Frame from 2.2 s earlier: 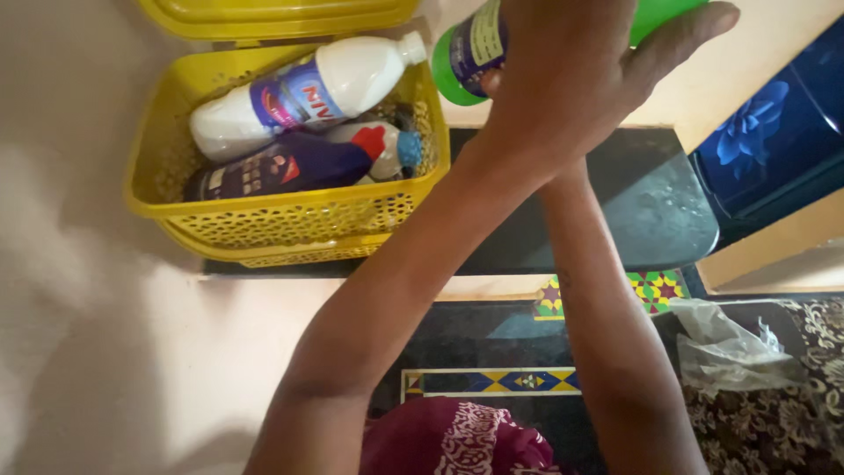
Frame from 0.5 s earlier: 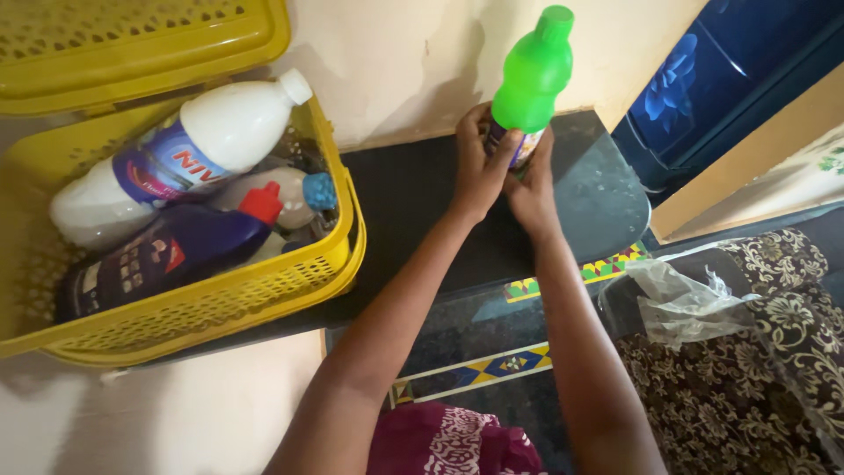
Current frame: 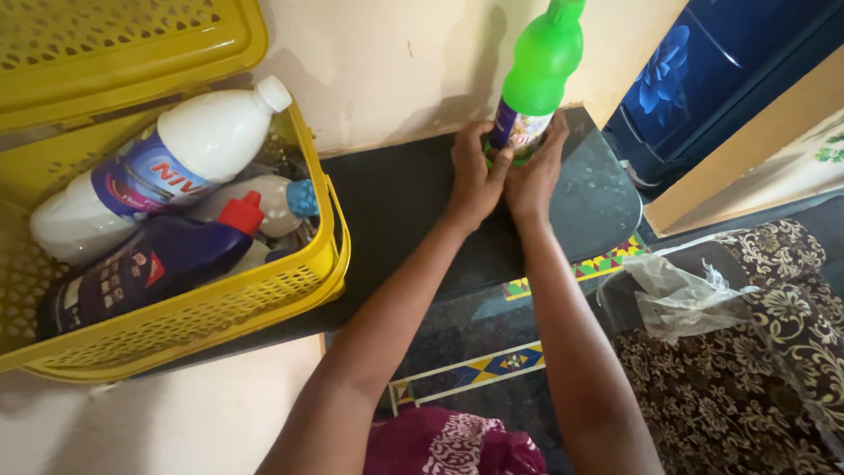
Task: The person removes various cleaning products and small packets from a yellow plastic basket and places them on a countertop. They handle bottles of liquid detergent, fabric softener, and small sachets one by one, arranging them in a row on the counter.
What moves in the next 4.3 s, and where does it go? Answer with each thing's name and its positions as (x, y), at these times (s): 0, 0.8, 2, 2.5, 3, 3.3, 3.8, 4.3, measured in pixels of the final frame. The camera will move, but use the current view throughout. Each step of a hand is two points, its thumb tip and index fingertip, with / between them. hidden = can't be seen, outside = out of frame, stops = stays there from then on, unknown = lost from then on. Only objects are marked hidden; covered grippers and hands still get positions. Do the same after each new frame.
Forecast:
green plastic bottle: (537, 82) (563, 74) (571, 61) (563, 66) stops
left hand: (509, 152)/(487, 124) (541, 164)/(516, 116) (542, 152)/(520, 122) (531, 154)/(517, 124) (515, 172)/(507, 139) (498, 181)/(488, 137) (469, 171)/(451, 132) (295, 124)/(298, 118)
right hand: (496, 148)/(554, 107) (528, 144)/(571, 113) (543, 137)/(579, 106) (544, 141)/(579, 110) (536, 153)/(576, 117) (518, 166)/(553, 131) (472, 135)/(469, 107) (316, 134)/(291, 107)

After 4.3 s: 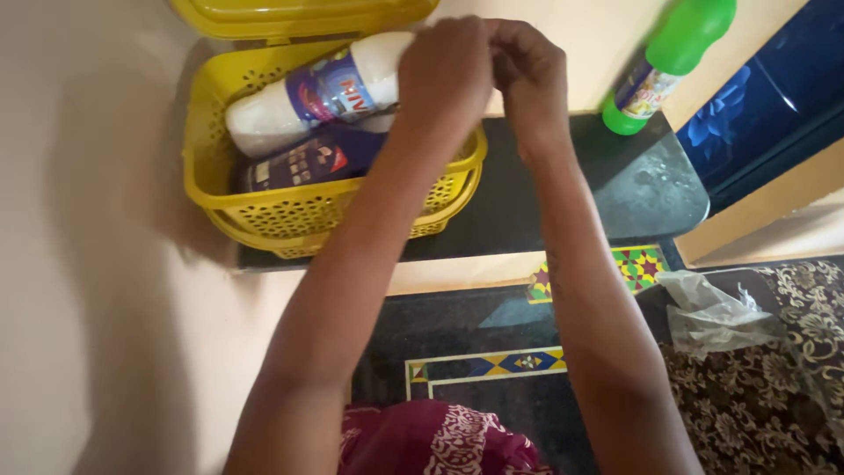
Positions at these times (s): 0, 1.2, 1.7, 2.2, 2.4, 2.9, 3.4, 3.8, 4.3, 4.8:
tall white Nivas bottle: (338, 90) (314, 75) (407, 50) (522, 19) (677, 19) (656, 83) (659, 83) (653, 78) (643, 62) (653, 60)
left hand: (471, 51)/(471, 48) (392, 29)/(365, 5) unknown
right hand: (491, 60)/(481, 32) (418, 68)/outside (409, 46)/outside (549, 54)/(575, 27) (583, 89)/(618, 65) (597, 133)/(654, 114) (593, 138)/(653, 119) (594, 133)/(663, 106) (590, 142)/(656, 101) (601, 132)/(648, 112)

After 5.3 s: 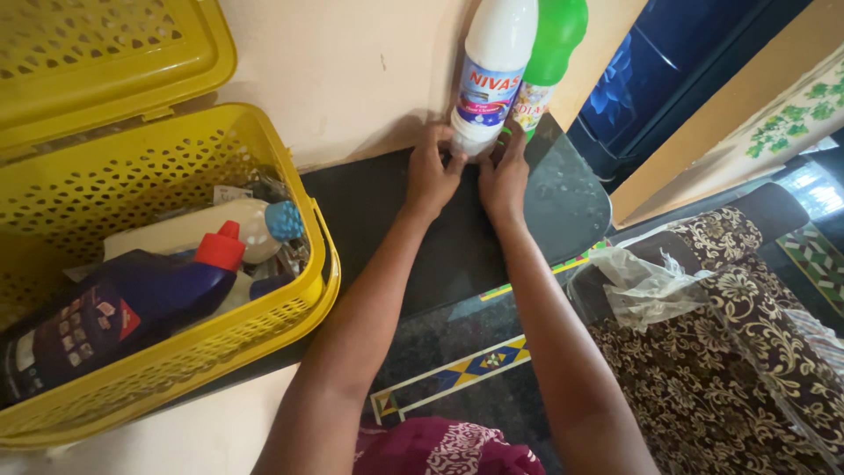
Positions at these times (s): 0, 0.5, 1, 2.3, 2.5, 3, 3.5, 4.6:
tall white Nivas bottle: (494, 69) (491, 71) (489, 69) (488, 70) (488, 69) (469, 75) stops
dark blue bottle with red cap: (115, 318) (115, 318) (115, 318) (115, 318) (115, 318) (115, 318) (115, 318) (186, 253)
left hand: (466, 154)/(450, 129) (463, 157)/(446, 114) (458, 156)/(445, 114) (455, 158)/(441, 113) (454, 158)/(441, 114) (452, 167)/(436, 117) (481, 167)/(475, 125) (166, 317)/(143, 228)
right hand: (484, 155)/(511, 122) (481, 154)/(501, 127) (478, 154)/(500, 123) (480, 155)/(503, 123) (480, 153)/(503, 123) (482, 150)/(502, 115) (456, 147)/(468, 112) (181, 264)/(178, 230)

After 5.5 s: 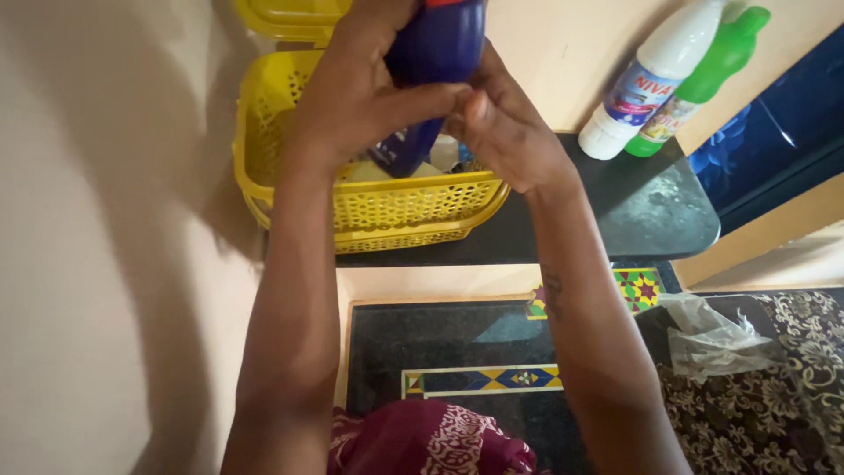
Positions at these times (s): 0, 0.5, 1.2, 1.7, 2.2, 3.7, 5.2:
dark blue bottle with red cap: (429, 69) (604, 61) (583, 112) (563, 116) (563, 111) (562, 99) (569, 89)
left hand: (459, 106)/(447, 14) (707, 22)/outside (604, 125)/(573, 84) (568, 134)/(549, 101) (558, 132)/(539, 108) (530, 149)/(528, 107) (372, 133)/(376, 120)
right hand: (467, 113)/(443, 24) (541, 108)/(560, 62) (581, 141)/(582, 118) (532, 151)/(589, 126) (542, 154)/(595, 125) (549, 157)/(558, 140) (407, 135)/(390, 105)

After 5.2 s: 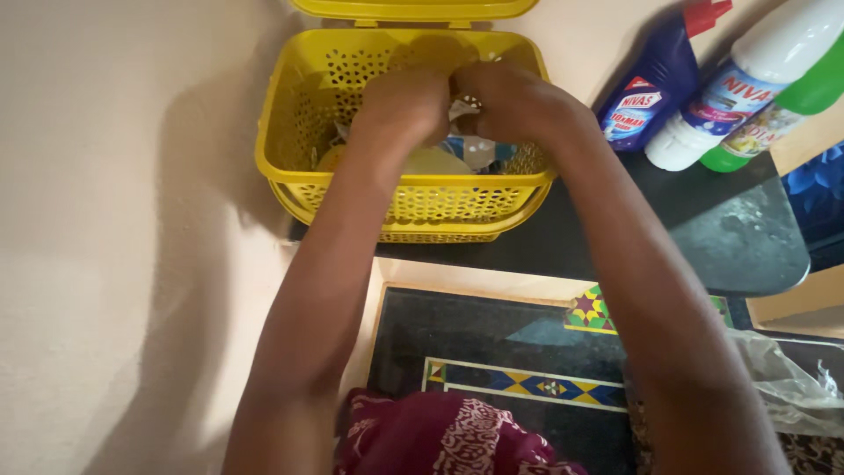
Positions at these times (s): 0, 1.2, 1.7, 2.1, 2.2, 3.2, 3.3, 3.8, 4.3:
small white bottle with light blue cap: (442, 140) (464, 89) (473, 40) (563, 16) (596, 19) (616, 123) (611, 118) (610, 99) (611, 88)
left hand: (427, 122)/(433, 109) (471, 128)/(456, 59) (504, 4)/outside outside unknown
right hand: (463, 129)/(450, 94) (471, 53)/(494, 25) (476, 54)/outside (502, 58)/outside (547, 57)/outside (601, 140)/(598, 118) (599, 138)/(596, 117) (573, 143)/(603, 115) (572, 149)/(591, 136)

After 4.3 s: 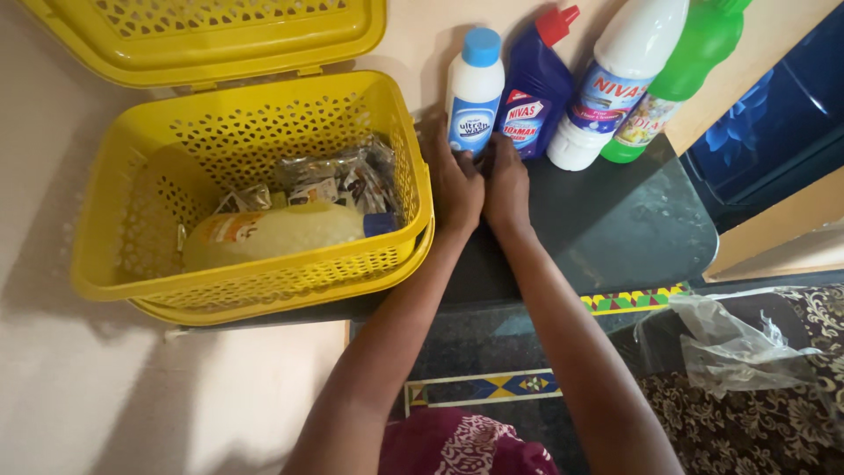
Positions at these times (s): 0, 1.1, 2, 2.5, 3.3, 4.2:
clear bottle of yellow liquid with dark blue cap: (282, 234) (282, 234) (282, 234) (266, 222) (215, 202) (241, 115)
left hand: (467, 156)/(443, 115) (472, 158)/(439, 114) (349, 130)/(339, 96) (328, 202)/(339, 181) (332, 144)/(307, 110) unknown
right hand: (470, 157)/(486, 139) (479, 156)/(492, 139) (363, 111)/(351, 94) (364, 204)/(352, 181) (318, 138)/(301, 88) (297, 161)/(305, 21)

